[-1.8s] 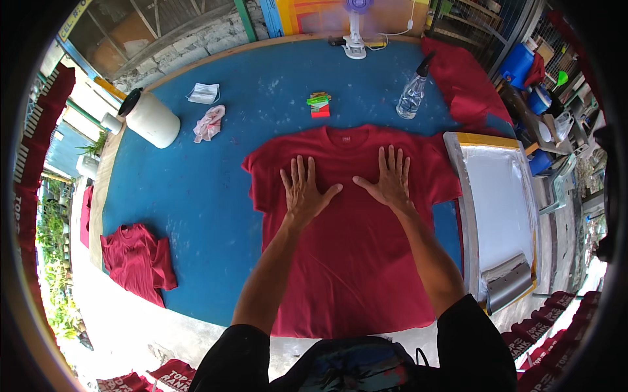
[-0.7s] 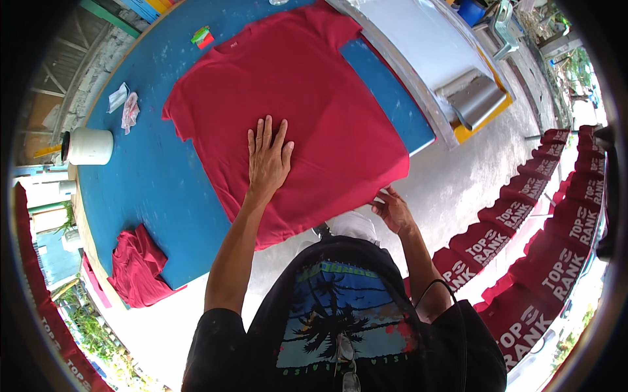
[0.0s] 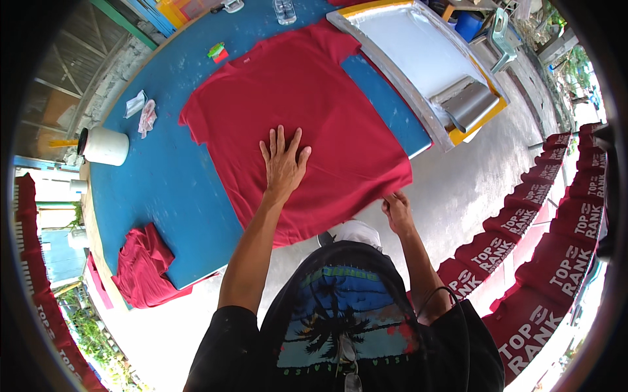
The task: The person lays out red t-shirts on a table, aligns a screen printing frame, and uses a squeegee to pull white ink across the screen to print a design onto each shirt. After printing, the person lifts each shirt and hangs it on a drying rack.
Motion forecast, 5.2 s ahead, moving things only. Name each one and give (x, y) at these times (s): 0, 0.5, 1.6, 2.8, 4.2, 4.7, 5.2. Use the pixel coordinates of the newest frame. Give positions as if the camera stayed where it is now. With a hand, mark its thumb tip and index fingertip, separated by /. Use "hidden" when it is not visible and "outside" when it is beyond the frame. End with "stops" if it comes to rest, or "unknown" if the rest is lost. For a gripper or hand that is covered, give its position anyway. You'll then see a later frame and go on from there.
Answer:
red t-shirt: (302, 132) (301, 133) (292, 144) (293, 121) (291, 117) (290, 119) (294, 126)
left hand: (308, 149)/(298, 130) (304, 154)/(296, 130) (246, 222)/(231, 221) (257, 58)/(247, 50) (247, 83)/(228, 74) (242, 77)/(221, 71) (313, 160)/(281, 144)
right hand: (383, 190)/(384, 191) (401, 200)/(401, 204) (413, 176)/(418, 186) (292, 125)/(298, 91) (294, 36)/(301, 27) (298, 29)/(299, 23) (326, 140)/(339, 106)

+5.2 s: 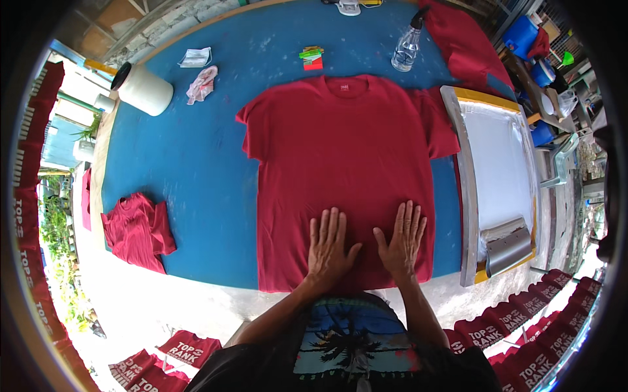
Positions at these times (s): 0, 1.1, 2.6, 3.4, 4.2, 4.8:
red t-shirt: (137, 230) (137, 230) (106, 299) (109, 231) (101, 282) (139, 307)
left hand: (357, 244)/(336, 213) (252, 333)/(232, 324) (108, 283)/(110, 271) (76, 217)/(77, 215) (67, 272)/(65, 271) (80, 288)/(79, 288)
right hand: (378, 230)/(406, 206) (362, 264)/(379, 245) (76, 308)/(78, 308) (81, 225)/(84, 222) (99, 304)/(101, 303) (158, 376)/(166, 381)

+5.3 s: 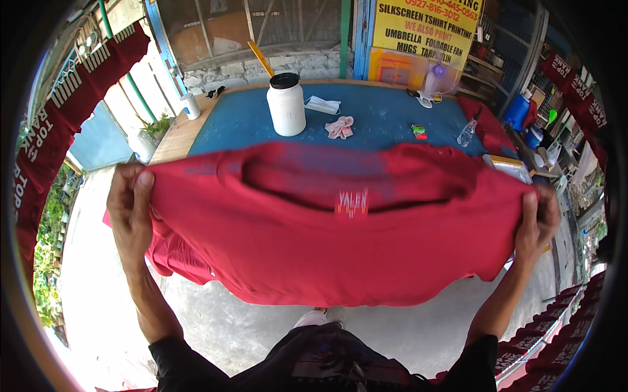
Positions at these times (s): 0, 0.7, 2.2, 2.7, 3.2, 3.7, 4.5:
red t-shirt: (339, 240) (331, 210) (331, 220) (334, 206) stops
red t-shirt: (177, 260) (177, 260) (177, 260) (177, 260) (177, 260) (177, 260) (189, 228)
pink and white rag: (339, 127) (339, 127) (339, 127) (339, 127) (339, 127) (361, 114) (358, 112)
left hand: (147, 172)/(151, 176) (282, 125)/(279, 127) (259, 272)/(249, 262) (308, 249)/(301, 231) unknown
right hand: (525, 189)/(525, 190) (382, 126)/(388, 129) (400, 271)/(406, 280) (347, 245)/(360, 225) (332, 155)/(347, 140) (358, 109)/(362, 110) (286, 247)/(289, 241)

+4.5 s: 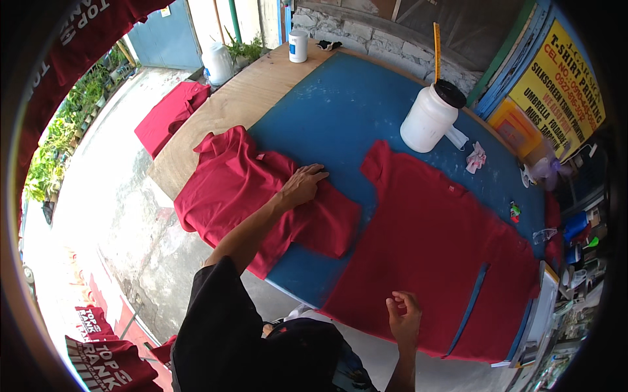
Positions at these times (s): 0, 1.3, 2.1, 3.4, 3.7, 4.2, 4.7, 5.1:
red t-shirt: (250, 201) (141, 256) (123, 88) (290, 148) (276, 162) (265, 174) (268, 176) (276, 172)
left hand: (317, 180)/(328, 172) (127, 235)/(136, 232) (115, 42)/(120, 48) (231, 148)/(229, 134) (199, 179)/(196, 172) (184, 173)/(186, 177) stops
right hand: (387, 299)/(392, 292) (108, 308)/(130, 318) unknown

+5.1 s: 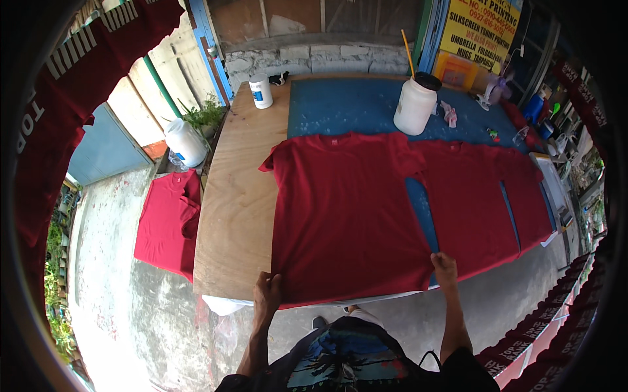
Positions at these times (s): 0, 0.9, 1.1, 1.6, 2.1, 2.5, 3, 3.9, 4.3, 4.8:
red t-shirt: (345, 218) (413, 201) stops
left hand: (277, 275)/(273, 278) (345, 225)/(332, 204) (336, 170)/(312, 152) (333, 149)/(307, 138) (330, 273)/(298, 245) (300, 295)/(268, 270) (391, 304)/(381, 271) (515, 261)/(516, 243) (543, 225)/(542, 212) (549, 224)/(547, 210)
right hand: (432, 254)/(434, 263) (343, 222)/(355, 197) (345, 168)/(365, 151) (343, 149)/(364, 136) (352, 277)/(393, 246) (379, 293)/(423, 272) (402, 309)/(432, 293) (470, 331)/(459, 338) (510, 308)/(499, 313) (529, 292)/(527, 291)

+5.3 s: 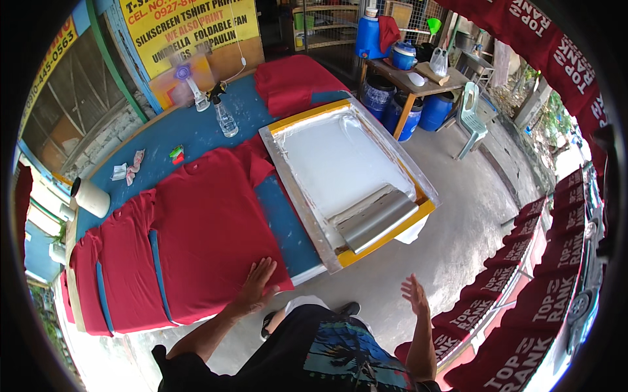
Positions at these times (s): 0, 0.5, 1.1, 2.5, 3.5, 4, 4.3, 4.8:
screen printing frame: (345, 178) (355, 175) (358, 176) (355, 169) (357, 164) (355, 167) (357, 169) (357, 172)
metal squeegee: (376, 218) (377, 216) (370, 210) (324, 139) (327, 121) (330, 126) (359, 171) (368, 207)
left hand: (278, 288)/(272, 262) (388, 248)/(377, 218) (386, 209)/(386, 192) (334, 131)/(340, 119) (333, 109)/(340, 102) (336, 115)/(346, 109) (366, 158)/(378, 148) (380, 190)/(390, 177)
right hand: (412, 276)/(407, 279) (432, 211)/(442, 188) (437, 208)/(437, 176) (436, 203)/(436, 174) (435, 202)/(435, 173) (434, 204)/(434, 175) (434, 204)/(435, 173) (437, 208)/(438, 176)

